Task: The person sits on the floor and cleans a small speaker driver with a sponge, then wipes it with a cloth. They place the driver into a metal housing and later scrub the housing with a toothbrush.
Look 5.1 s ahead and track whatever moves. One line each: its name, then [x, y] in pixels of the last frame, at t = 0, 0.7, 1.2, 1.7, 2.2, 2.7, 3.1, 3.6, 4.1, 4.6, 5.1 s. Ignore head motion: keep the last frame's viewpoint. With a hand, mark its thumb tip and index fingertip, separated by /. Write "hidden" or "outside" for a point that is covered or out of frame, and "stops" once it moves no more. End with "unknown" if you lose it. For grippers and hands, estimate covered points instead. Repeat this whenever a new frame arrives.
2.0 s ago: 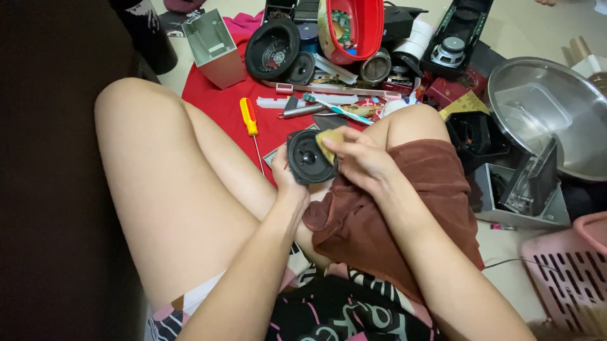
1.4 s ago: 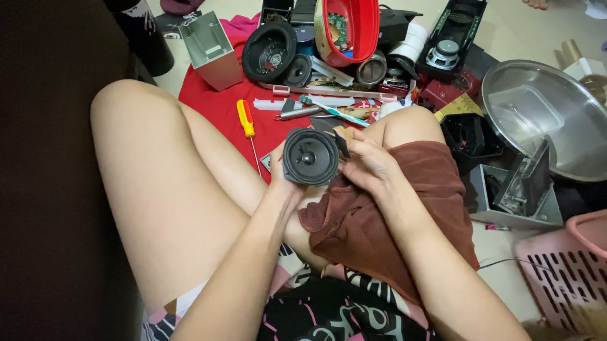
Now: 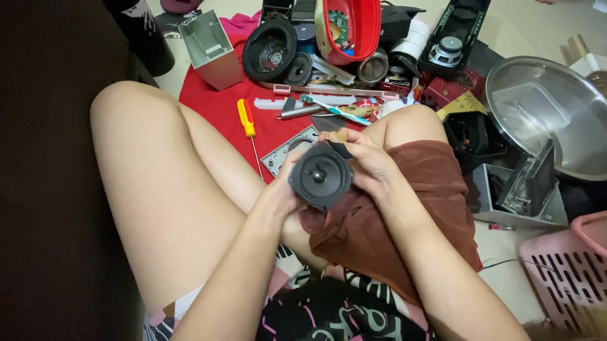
small black speaker driver: [321, 176] [324, 180] [330, 189] [321, 179] [318, 174] [323, 178] [324, 178] [331, 191] [338, 195] [343, 195] [346, 179]
small yellow sponge: [337, 136] [329, 145] [335, 141] [335, 139] [329, 150] [327, 149] [327, 149] [320, 151] [334, 144] [331, 138] [331, 138]
brown cloth: [398, 220] [398, 220] [398, 220] [398, 220] [398, 220] [398, 220] [398, 220] [398, 220] [398, 220] [380, 237] [390, 223]
left hand: [322, 153]/[326, 160] [325, 158]/[328, 168] [329, 160]/[332, 172] [325, 162]/[329, 175] [324, 156]/[329, 172] [323, 155]/[328, 173] [324, 154]/[329, 173] [327, 159]/[328, 178] [338, 174]/[338, 181] [335, 169]/[335, 188] [338, 154]/[346, 176]
right hand: [332, 135]/[339, 143] [328, 140]/[336, 145] [333, 143]/[340, 149] [339, 135]/[345, 143] [330, 142]/[338, 148] [326, 142]/[333, 146] [324, 143]/[331, 147] [322, 144]/[331, 149] [332, 142]/[338, 139] [391, 136]/[404, 139] [377, 155]/[393, 173]

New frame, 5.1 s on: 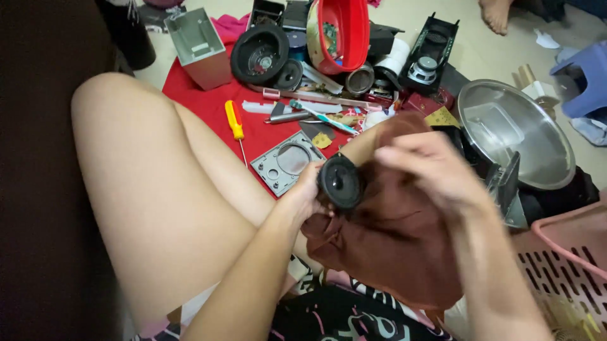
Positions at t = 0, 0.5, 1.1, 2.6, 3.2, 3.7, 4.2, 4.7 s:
small black speaker driver: [340, 183] [330, 181] [318, 179] hidden [303, 184] [338, 171] [375, 157] [375, 157]
brown cloth: [394, 218] [382, 217] [386, 221] [387, 220] [384, 221] [396, 220] [384, 228] [412, 225]
left hand: [333, 159]/[339, 180] [323, 164]/[338, 170] [303, 160]/[313, 179] [311, 157]/[323, 164] [303, 148]/[319, 155] [309, 143]/[343, 163] [317, 162]/[316, 171] [371, 179]/[370, 135]
right hand: [380, 158]/[394, 175] [306, 172]/[313, 171] [351, 149]/[350, 148] [332, 148]/[332, 154] [319, 166]/[324, 149] [358, 148]/[355, 140] [342, 155]/[341, 149] [331, 177]/[329, 167]

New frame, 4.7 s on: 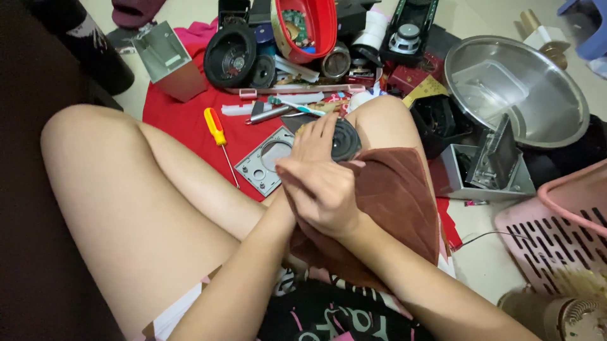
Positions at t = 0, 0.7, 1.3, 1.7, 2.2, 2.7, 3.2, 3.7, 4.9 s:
small black speaker driver: [341, 139] [282, 160] [284, 181] [276, 176] [282, 170] [288, 162] [288, 170] [275, 176] hidden
brown cloth: [375, 213] [363, 210] [360, 207] [360, 209] [359, 214] [365, 210] [356, 213] [365, 212] [358, 205]
left hand: [349, 160]/[340, 113] [263, 133]/[282, 148] [267, 156]/[290, 161] [254, 156]/[282, 160] [264, 155]/[288, 143] [294, 154]/[294, 156] [275, 146]/[286, 158] [248, 157]/[276, 159] [250, 155]/[274, 159]
right hand: [282, 172]/[276, 162] [330, 124]/[341, 89] [276, 143]/[270, 145] [282, 154]/[286, 140] [266, 158]/[258, 147] [296, 137]/[293, 133] [304, 137]/[313, 145] [289, 150]/[294, 160] [261, 161]/[265, 156]

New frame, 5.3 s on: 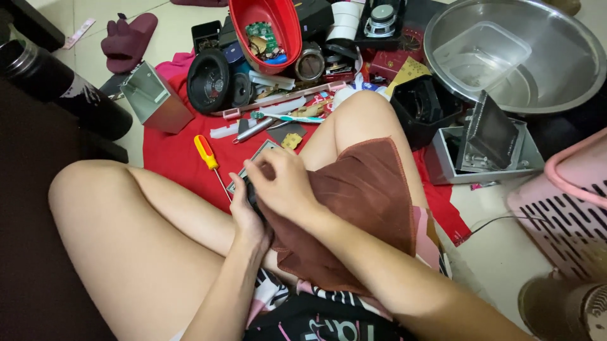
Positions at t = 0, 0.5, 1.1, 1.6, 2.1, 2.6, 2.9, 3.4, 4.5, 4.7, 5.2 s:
small black speaker driver: [252, 194] [258, 192] [255, 191] [241, 184] [250, 175] [261, 177] [257, 175] [254, 177] [251, 175] [250, 177] [248, 190]
brown cloth: [341, 212] [345, 212] [345, 213] [342, 222] [338, 221] [342, 226] [341, 223] [355, 196] [351, 212] [351, 207] [350, 207]
left hand: [228, 176]/[260, 172] [223, 175]/[260, 175] [219, 178]/[252, 178] [196, 181]/[235, 170] [207, 171]/[246, 163] [220, 161]/[258, 164] [213, 161]/[255, 162] [210, 164]/[248, 166] [208, 161]/[254, 159] [210, 163]/[255, 162] [210, 175]/[236, 181]
right hand: [245, 163]/[256, 170] [264, 151]/[270, 171] [263, 163]/[271, 177] [314, 160]/[328, 149] [313, 154]/[320, 157] [306, 163]/[322, 166] [304, 159]/[331, 165] [399, 84]/[432, 96] [312, 154]/[321, 141] [307, 152]/[308, 137] [279, 181]/[287, 170]

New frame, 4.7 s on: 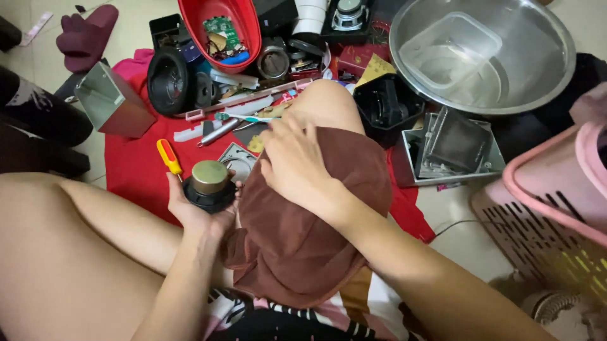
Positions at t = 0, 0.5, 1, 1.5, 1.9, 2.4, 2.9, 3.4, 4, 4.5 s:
small black speaker driver: [210, 185] [211, 197] [214, 176] [236, 163] [244, 176] [241, 176] [232, 174] [226, 178] [223, 170] [226, 182]
brown cloth: [311, 218] [315, 215] [318, 191] [317, 195] [319, 197] [314, 197] [315, 197] [314, 199] [310, 200] [301, 198]
left hand: [163, 173]/[215, 169] [165, 185]/[199, 188] [182, 156]/[209, 159] [222, 155]/[246, 156] [224, 157]/[245, 163] [220, 149]/[249, 163] [207, 153]/[238, 162] [205, 168]/[232, 170] [194, 148]/[223, 159] [212, 159]/[239, 161]
right hand: [262, 160]/[264, 144] [238, 190]/[248, 177] [251, 147]/[247, 146] [235, 164]/[239, 141] [244, 148]/[244, 143] [254, 135]/[240, 143] [230, 186]/[229, 140] [227, 166]/[226, 138] [235, 147]/[229, 140] [222, 153]/[205, 133]

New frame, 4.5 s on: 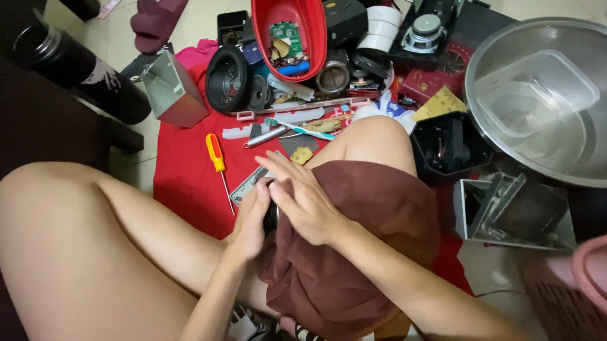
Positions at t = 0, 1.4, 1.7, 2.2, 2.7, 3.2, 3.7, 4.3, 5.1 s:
small black speaker driver: [270, 207] [236, 205] [233, 198] [241, 198] [260, 190] [268, 195] [303, 224] [289, 208] [256, 179]
brown cloth: [349, 246] [362, 254] [362, 254] [362, 254] [362, 254] [362, 254] [377, 289] [366, 285] [378, 243]
left hand: [261, 185]/[285, 182] [187, 196]/[227, 200] [187, 189]/[228, 190] [203, 179]/[233, 186] [225, 172]/[240, 183] [231, 178]/[258, 181] [280, 204]/[305, 186] [246, 190]/[278, 184] [215, 149]/[248, 167]
right hand: [273, 187]/[257, 160] [263, 203]/[287, 182] [264, 203]/[288, 182] [264, 202]/[286, 180] [279, 202]/[294, 194] [294, 189]/[300, 190] [298, 151]/[282, 151] [288, 174]/[292, 156] [285, 169]/[292, 179]

